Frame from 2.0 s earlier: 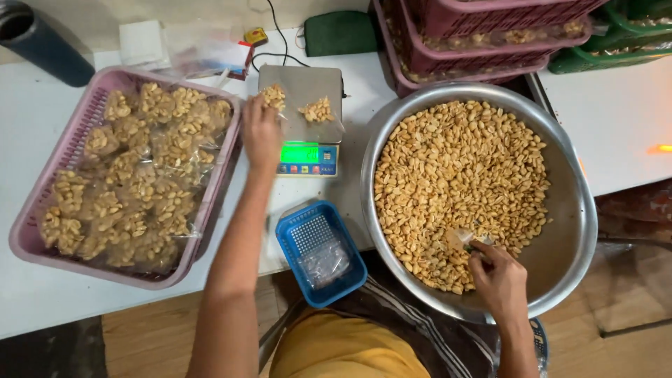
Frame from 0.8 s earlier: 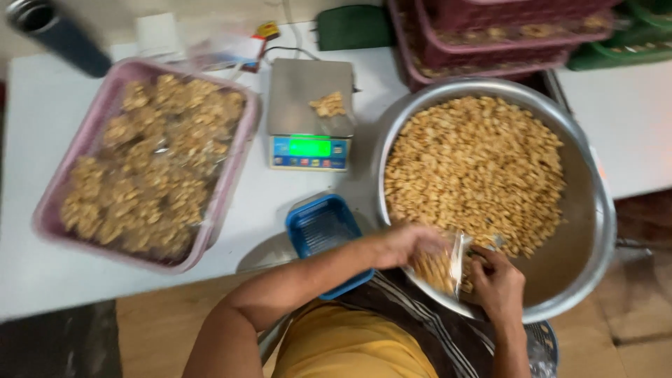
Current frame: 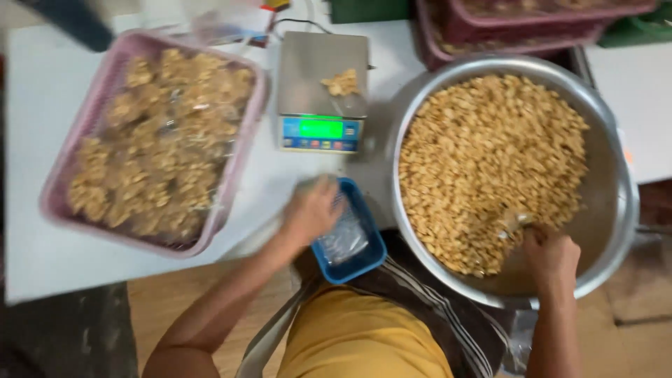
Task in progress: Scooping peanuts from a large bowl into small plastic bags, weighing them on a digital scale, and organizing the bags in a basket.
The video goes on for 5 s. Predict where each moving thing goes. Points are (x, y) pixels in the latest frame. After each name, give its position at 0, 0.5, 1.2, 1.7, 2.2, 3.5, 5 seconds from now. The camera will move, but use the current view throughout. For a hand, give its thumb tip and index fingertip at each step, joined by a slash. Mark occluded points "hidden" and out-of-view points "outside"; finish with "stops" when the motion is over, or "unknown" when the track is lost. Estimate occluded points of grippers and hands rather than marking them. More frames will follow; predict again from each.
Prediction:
small clear scoop with green handle: (512, 223) (461, 239) (486, 205) (502, 209) (509, 212) (513, 207) (494, 202)
small clear bag of peanuts: (341, 84) (341, 84) (341, 84) (341, 84) (341, 84) (463, 220) hidden
small clear bag of peanuts: hidden (352, 217) (457, 217) (472, 218) (440, 168) (303, 74) (303, 74)
left hand: (337, 199)/(327, 195) (352, 206)/(357, 202) (462, 227)/(459, 206) (456, 233)/(473, 206) (444, 163)/(449, 161) (458, 240)/(480, 206) (346, 228)/(339, 226)
right hand: (532, 237)/(527, 234) (479, 240)/(471, 239) (499, 231)/(495, 218) (533, 233)/(524, 218) (537, 237)/(529, 225) (541, 234)/(536, 222) (506, 216)/(503, 213)

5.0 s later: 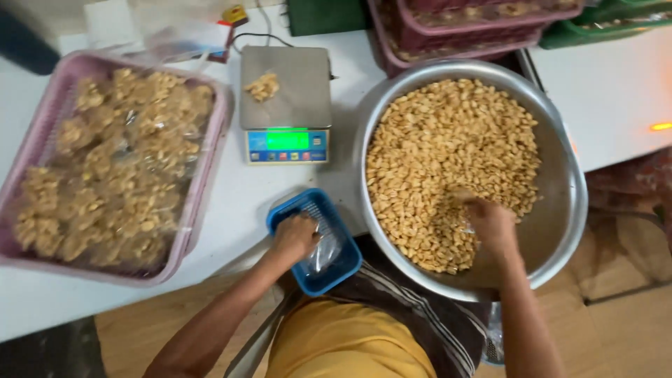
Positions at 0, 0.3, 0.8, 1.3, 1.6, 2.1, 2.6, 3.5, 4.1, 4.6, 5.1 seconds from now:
small clear scoop with green handle: (460, 197) (435, 225) (444, 206) (472, 198) (463, 209) (429, 220) (465, 202) (431, 218) (446, 213) (481, 205) (443, 207)
small clear bag of peanuts: (262, 87) (262, 87) (262, 87) (262, 87) (262, 87) (266, 89) (406, 201) (417, 199) (418, 215) (432, 228) (130, 246)
small clear bag of peanuts: hidden (329, 239) (411, 225) (428, 223) (386, 125) (316, 97) stops
left hand: (321, 236)/(314, 234) (335, 227)/(344, 224) (422, 225)/(420, 212) (434, 223)/(439, 208) (386, 120)/(388, 124) (265, 98)/(263, 95) (400, 219)/(402, 164) (419, 229)/(419, 179) (414, 230)/(427, 195) (432, 230)/(433, 220) (122, 251)/(106, 253)
right hand: (472, 210)/(469, 207) (454, 225)/(448, 223) (473, 223)/(467, 212) (500, 224)/(493, 210) (489, 227)/(480, 223) (451, 232)/(445, 226) (485, 227)/(480, 213) (450, 234)/(442, 226) (473, 234)/(467, 224) (502, 233)/(499, 217) (465, 226)/(458, 215)

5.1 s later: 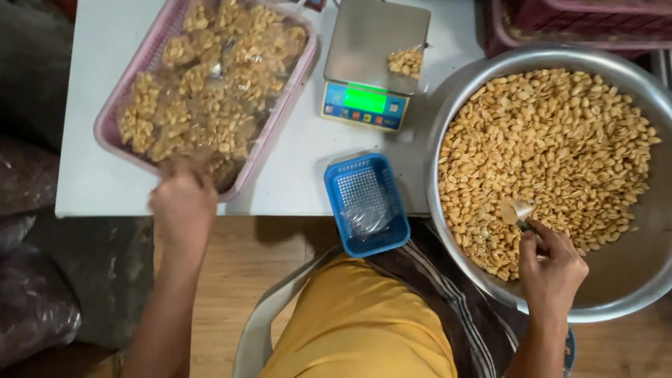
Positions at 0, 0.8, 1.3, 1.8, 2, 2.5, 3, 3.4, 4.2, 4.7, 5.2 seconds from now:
small clear scoop with green handle: (514, 212) (539, 270) (499, 242) (487, 233) (501, 226) (537, 207) (559, 213) (545, 230) (522, 233) (560, 217) (496, 223)
small clear bag of peanuts: hidden hidden (375, 213) (412, 232) (454, 218) (497, 220) (499, 219) (384, 52) (364, 54) stops
left hand: (199, 171)/(187, 170) (370, 206)/(354, 206) (370, 213)/(379, 198) (436, 216)/(440, 212) (467, 218)/(460, 216) (506, 230)/(514, 210) (501, 210)/(505, 207) (400, 45)/(396, 45) unknown
right hand: (536, 238)/(531, 225) (561, 265)/(564, 267) (529, 249)/(520, 245) (508, 239)/(500, 235) (532, 238)/(522, 236) (550, 238)/(546, 223) (591, 241)/(582, 229) (565, 253)/(555, 246) (538, 254)/(528, 241) (570, 234)/(556, 226) (505, 237)/(495, 228)

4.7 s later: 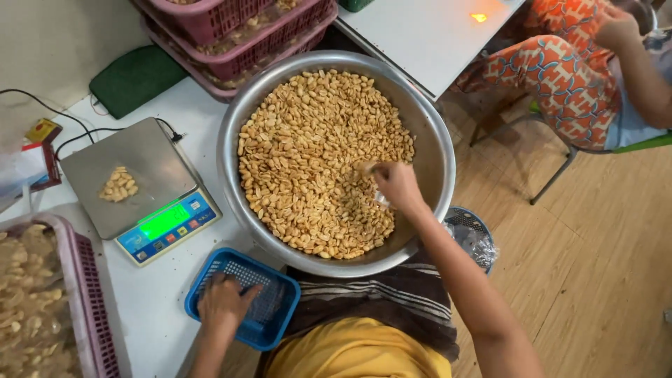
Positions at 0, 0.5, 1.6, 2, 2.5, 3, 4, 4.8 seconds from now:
small clear scoop with green handle: (366, 170) (335, 211) (328, 199) (349, 179) (343, 191) (342, 187) (359, 209) (369, 205)
small clear bag of peanuts: (119, 185) (119, 185) (119, 185) (119, 185) (119, 185) (119, 185) (131, 204) (287, 233)
small clear bag of peanuts: hidden hidden (315, 224) (331, 220) (325, 221) (335, 209) (147, 166) (147, 166)
left hand: (261, 286)/(240, 298) (247, 298)/(250, 288) (327, 222)/(319, 213) (330, 227)/(336, 199) (325, 240)/(326, 205) (333, 234)/(336, 201) (102, 203)/(105, 201) (273, 227)/(293, 228)
right hand: (380, 176)/(370, 177) (348, 216)/(339, 214) (352, 212)/(341, 204) (369, 198)/(362, 188) (371, 200)/(360, 192) (372, 196)/(360, 184) (382, 212)/(372, 204) (385, 203)/(379, 196)

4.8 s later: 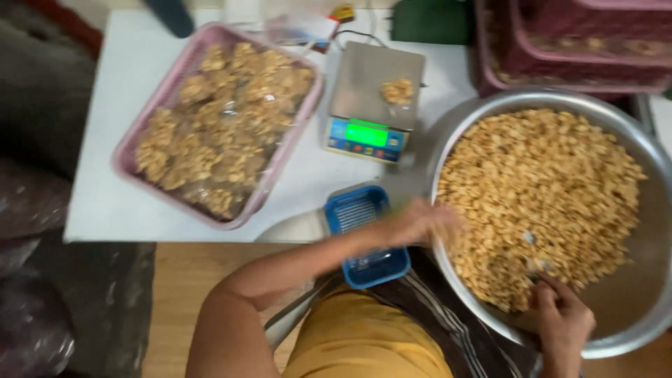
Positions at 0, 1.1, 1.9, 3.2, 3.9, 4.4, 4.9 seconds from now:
small clear scoop with green handle: (525, 272) (499, 249) (513, 259) (514, 237) (521, 233) (555, 239) (517, 265)
small clear bag of peanuts: hidden hidden (470, 211) (469, 222) (490, 246) (486, 252) (372, 80)
left hand: (453, 215)/(463, 230) (367, 245)/(373, 229) (458, 220)/(456, 217) (468, 226)/(462, 226) (493, 253)/(504, 234) (500, 249)/(499, 245) (369, 92)/(377, 77)
right hand: (545, 286)/(541, 275) (514, 266)/(505, 256) (538, 265)/(525, 258) (548, 254)/(535, 245) (535, 261)/(532, 247) (568, 268)/(569, 253) (537, 288)/(529, 274)

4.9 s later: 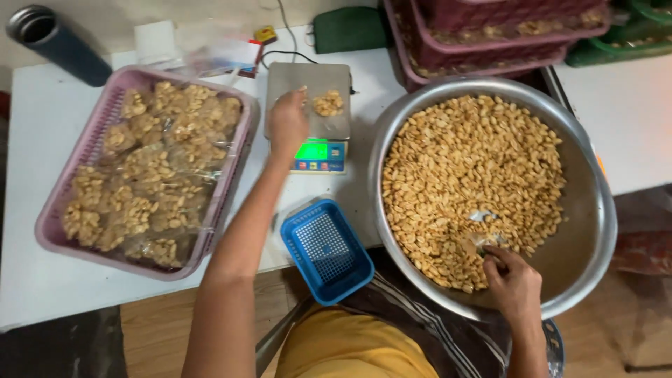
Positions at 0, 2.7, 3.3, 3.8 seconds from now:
small clear scoop with green handle: (471, 245) (495, 253) stops
white stack of empty plastic bags: (155, 43) (325, 115) (445, 211) (512, 219)
left hand: (300, 108)/(304, 92) (303, 129)/(315, 116) (440, 184)/(454, 201) (513, 218)/(499, 204)
right hand: (492, 262)/(484, 250) (499, 282)/(539, 257) (500, 223)/(531, 226) (538, 234)/(564, 213)

